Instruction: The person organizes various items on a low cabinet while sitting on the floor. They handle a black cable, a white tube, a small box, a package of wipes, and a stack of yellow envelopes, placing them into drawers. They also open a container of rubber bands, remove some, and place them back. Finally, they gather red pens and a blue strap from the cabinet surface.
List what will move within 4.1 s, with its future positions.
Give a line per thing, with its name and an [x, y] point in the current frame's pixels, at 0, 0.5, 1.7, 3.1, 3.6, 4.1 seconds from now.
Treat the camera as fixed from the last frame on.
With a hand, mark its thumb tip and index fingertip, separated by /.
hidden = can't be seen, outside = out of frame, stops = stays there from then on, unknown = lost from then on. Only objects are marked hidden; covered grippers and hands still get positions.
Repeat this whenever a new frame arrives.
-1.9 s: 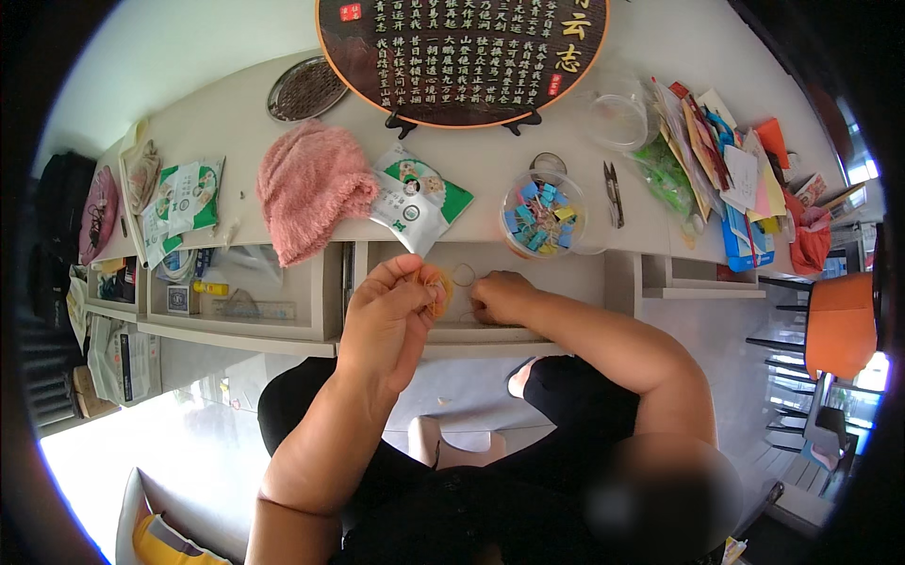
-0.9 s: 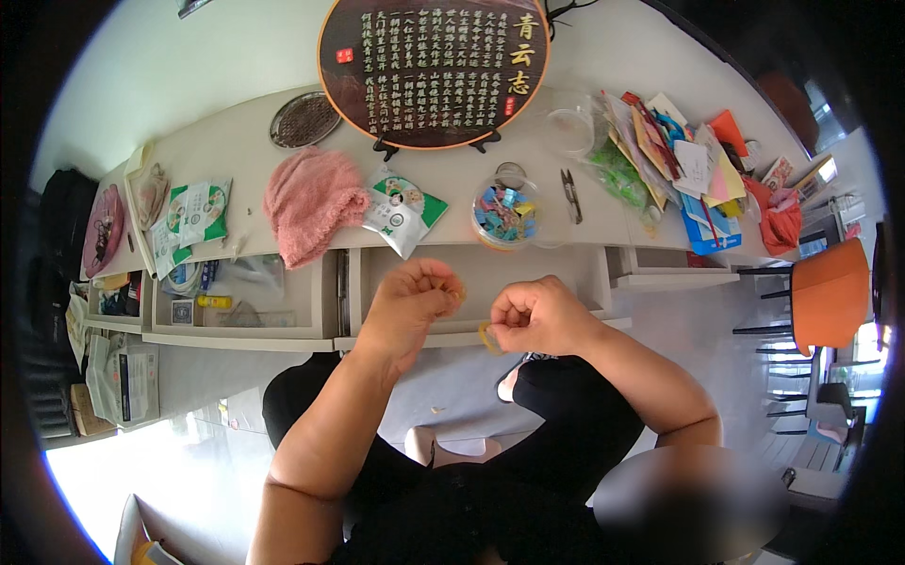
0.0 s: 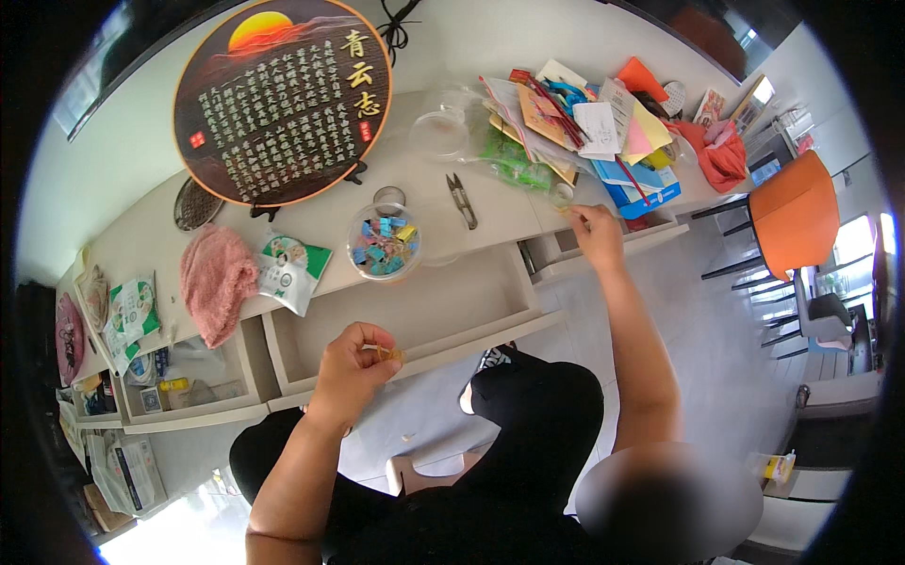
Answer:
bunch of yellow rubber bands: [387, 353] [412, 353] [536, 232] [530, 233] [314, 267] [329, 277]
small clear tape roll: [561, 194] [561, 194] [561, 194] [562, 208] [391, 228] [363, 225]
left hand: [397, 364]/[389, 343] [424, 366]/[416, 346] [534, 217]/[524, 209] [531, 226]/[518, 212] [310, 263]/[296, 247] [319, 271]/[310, 258]
right hand: [570, 216]/[570, 208] [558, 205]/[561, 199] [557, 205]/[560, 203] [562, 217]/[564, 211] [406, 238]/[402, 229] [355, 225]/[360, 209]

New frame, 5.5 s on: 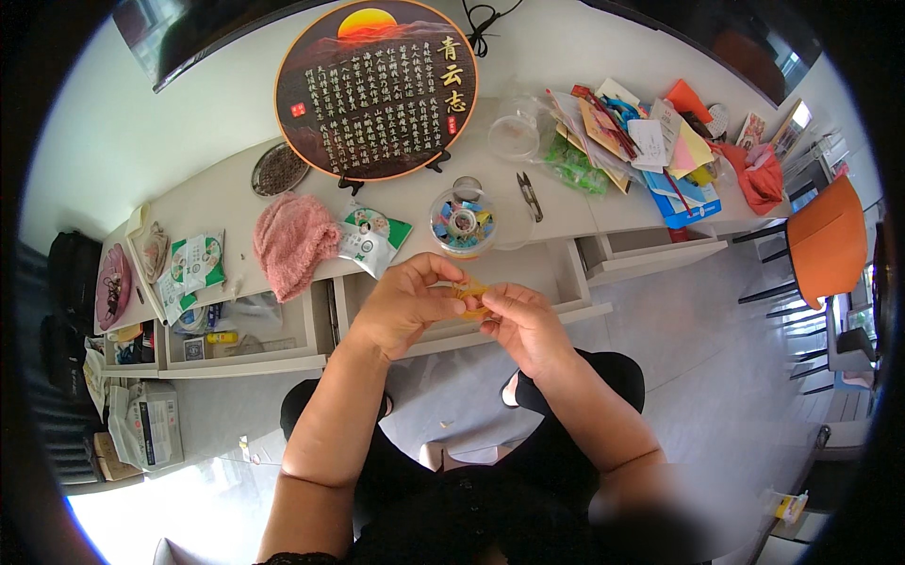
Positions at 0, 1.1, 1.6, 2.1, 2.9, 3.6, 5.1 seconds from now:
bunch of yellow rubber bands: [472, 299] [457, 223] [444, 217] [445, 218] [427, 229] [434, 235] [428, 238]
small clear tape roll: [462, 222] hidden hidden hidden [451, 232] [453, 242] [444, 242]
clear tub of colorful binder clips: [462, 223] [462, 223] [462, 223] [462, 223] [450, 236] [452, 246] [446, 248]
round translucent lid: [508, 223] hidden hidden hidden [510, 228] [490, 203] [445, 244]
left hand: [461, 303]/[455, 276] [439, 254]/[426, 242] [439, 244]/[426, 234] [454, 247]/[424, 225] [444, 250]/[449, 263] [440, 255]/[449, 270] [431, 254]/[444, 273]
right hand: [492, 294]/[485, 298] [458, 223]/[463, 207] [450, 208]/[449, 202] [459, 210]/[449, 207] [537, 253]/[537, 245] [522, 208]/[516, 214] [472, 229]/[480, 232]

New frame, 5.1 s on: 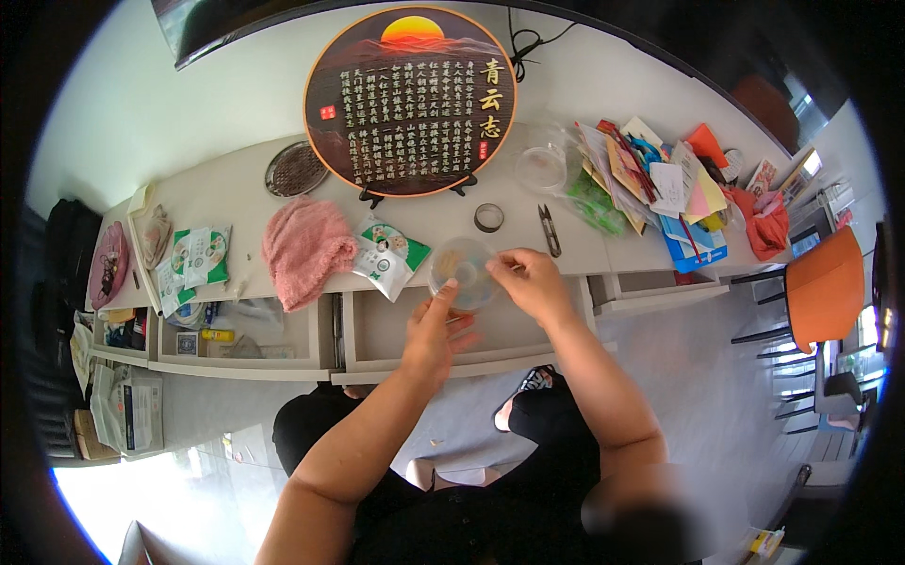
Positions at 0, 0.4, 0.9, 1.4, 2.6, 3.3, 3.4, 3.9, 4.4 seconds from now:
bunch of yellow rubber bands: [447, 264] [495, 283] hidden hidden hidden hidden hidden hidden hidden
clear tub of colorful binder clips: [464, 277] [513, 313] [461, 471] [356, 496] [293, 321] hidden hidden hidden hidden
round translucent lid: [464, 273] [511, 307] [471, 455] [374, 471] [295, 312] hidden hidden hidden hidden
clear plastic sleeve: hidden hidden hidden hidden hidden [602, 209] [602, 209] [602, 209] [596, 172]
left hand: [450, 283]/[457, 299] [485, 313]/[484, 309] [418, 392]/[485, 388] [327, 408]/[386, 389] [283, 299]/[295, 302] [290, 294]/[295, 289] [282, 310]/[292, 306] [473, 311]/[466, 286] [480, 295]/[479, 284]
right hand: [493, 260]/[498, 262] [538, 286]/[517, 288] [468, 476]/[452, 420] [376, 491]/[333, 442] [295, 392]/[292, 367] [313, 396]/[303, 376] [332, 390]/[320, 368] [560, 200]/[568, 190] [592, 197]/[588, 203]

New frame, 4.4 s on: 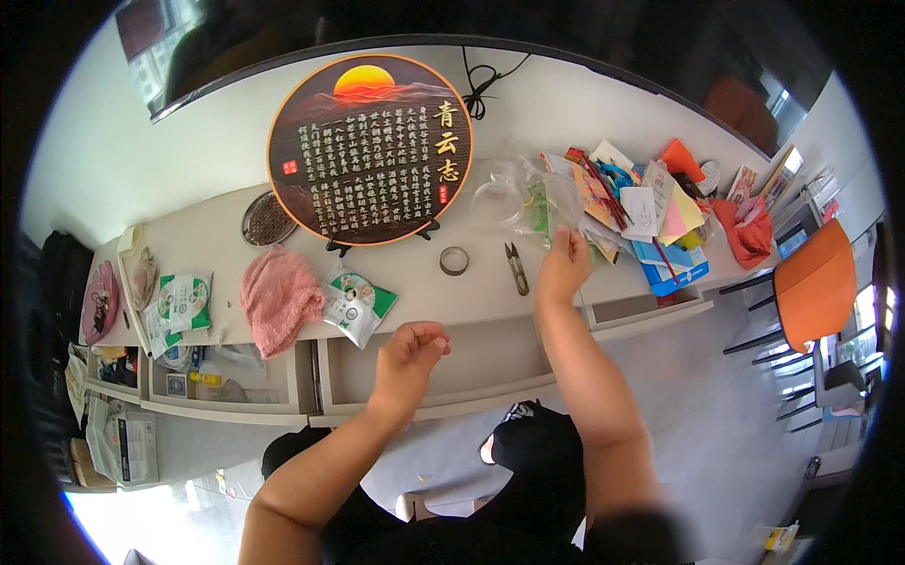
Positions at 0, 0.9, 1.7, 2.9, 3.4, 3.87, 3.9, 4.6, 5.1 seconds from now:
black thread snips: [516, 268] [516, 268] [516, 268] [268, 363] hidden hidden hidden hidden hidden
clear plastic sleeve: [557, 205] [235, 365] [236, 362] [236, 362] [236, 362] [236, 362] [236, 362] [236, 362] hidden
left hand: [439, 340]/[439, 329] [231, 391]/[229, 387] [244, 393]/[238, 386] [225, 375]/[242, 377] [186, 370]/[187, 366] [201, 371]/[194, 368] [198, 369]/[191, 366] [460, 323]/[460, 298] [504, 310]/[504, 299]
right hand: [554, 231]/[552, 236] [260, 393]/[267, 390] [409, 301]/[410, 292] [294, 406]/[290, 389] [372, 418]/[365, 406] [388, 429]/[385, 414] [388, 431]/[385, 415] [603, 210]/[606, 207] [605, 200]/[607, 200]

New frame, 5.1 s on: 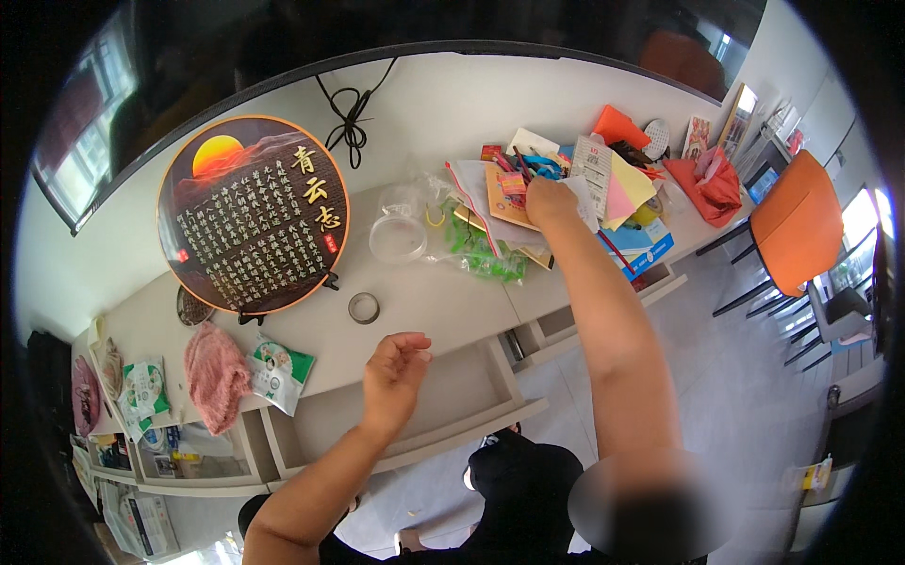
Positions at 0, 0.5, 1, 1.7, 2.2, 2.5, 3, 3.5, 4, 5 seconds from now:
bunch of red pencils: [520, 169] [516, 162] [446, 273] [455, 292] [461, 296] [443, 304] [416, 322] [386, 357] [391, 361] [443, 296]
red pencil with white tip: [618, 254] [618, 254] [618, 254] [536, 309] [473, 299] [457, 308] [429, 324] [403, 360] [409, 364] [460, 300]
small white notepad: [580, 201] [580, 201] [580, 201] [580, 201] [578, 206] [556, 214] [435, 301] stops
empty clear plastic tub: [397, 237] [397, 237] [397, 237] [397, 237] [397, 237] [397, 237] [397, 237] [391, 240] [384, 242] [377, 251]
pink pen: hidden [512, 173] [512, 173] [512, 173] [512, 173] [512, 173] [512, 173] [512, 173] [512, 173] [479, 231]
left hand: [423, 354]/[422, 341] [446, 281]/[454, 272] [453, 261]/[463, 260] [458, 280]/[469, 277] [466, 285]/[477, 284] [448, 297]/[461, 295] [421, 313]/[435, 311] [393, 348]/[410, 344] [399, 351]/[415, 348] [452, 281]/[460, 278]
right hand: [535, 195]/[539, 194] [535, 198]/[541, 198] [480, 292]/[482, 294] [555, 337]/[552, 343] [595, 206]/[608, 203] [557, 240]/[556, 242] [457, 279]/[464, 255] [409, 244]/[377, 213] [382, 269]/[394, 207] [502, 260]/[508, 259]

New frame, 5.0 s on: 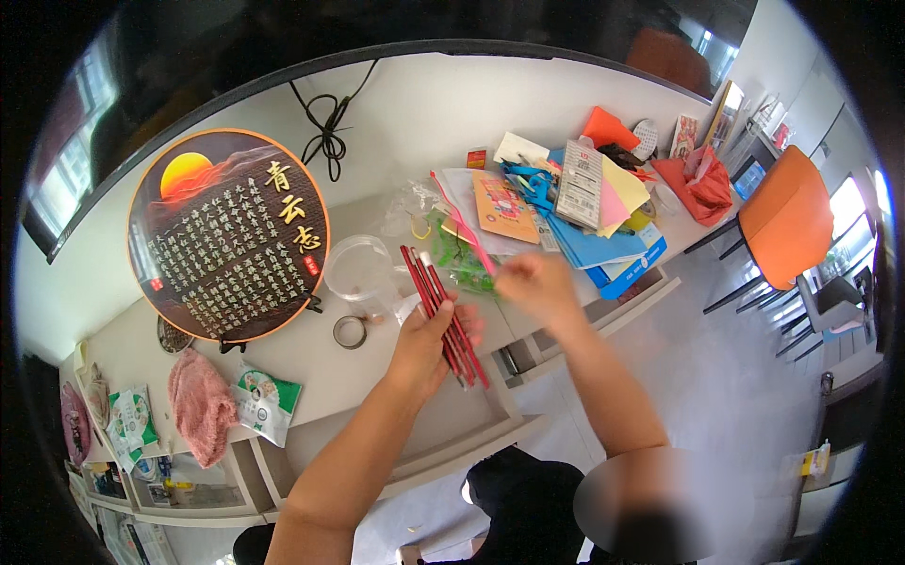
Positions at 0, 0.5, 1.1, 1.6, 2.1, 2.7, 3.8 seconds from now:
bunch of red pencils: [438, 316] [436, 311] [439, 312] [350, 439] [221, 546] [150, 527] [172, 489]
red pencil with white tip: [455, 319] [449, 313] [452, 314] [360, 465] hidden hidden [175, 490]
pink pen: [474, 244] [451, 309] [455, 310] [358, 420] [208, 496] [141, 520] [171, 484]
white and black pen refill pack: [580, 184] [589, 180] [631, 172] [438, 383] [246, 495] [230, 472] [204, 470]
left hand: [447, 300]/[455, 296] [443, 299]/[449, 290] [451, 302]/[456, 292] [371, 413]/[374, 416] [208, 523]/[215, 529] [142, 508]/[151, 513] [151, 469]/[161, 460]
right hand: [499, 276]/[505, 274] [571, 215]/[581, 203] [669, 220]/[662, 222] [570, 433]/[543, 423] [283, 507]/[279, 492] [246, 487]/[244, 473] [232, 499]/[234, 492]

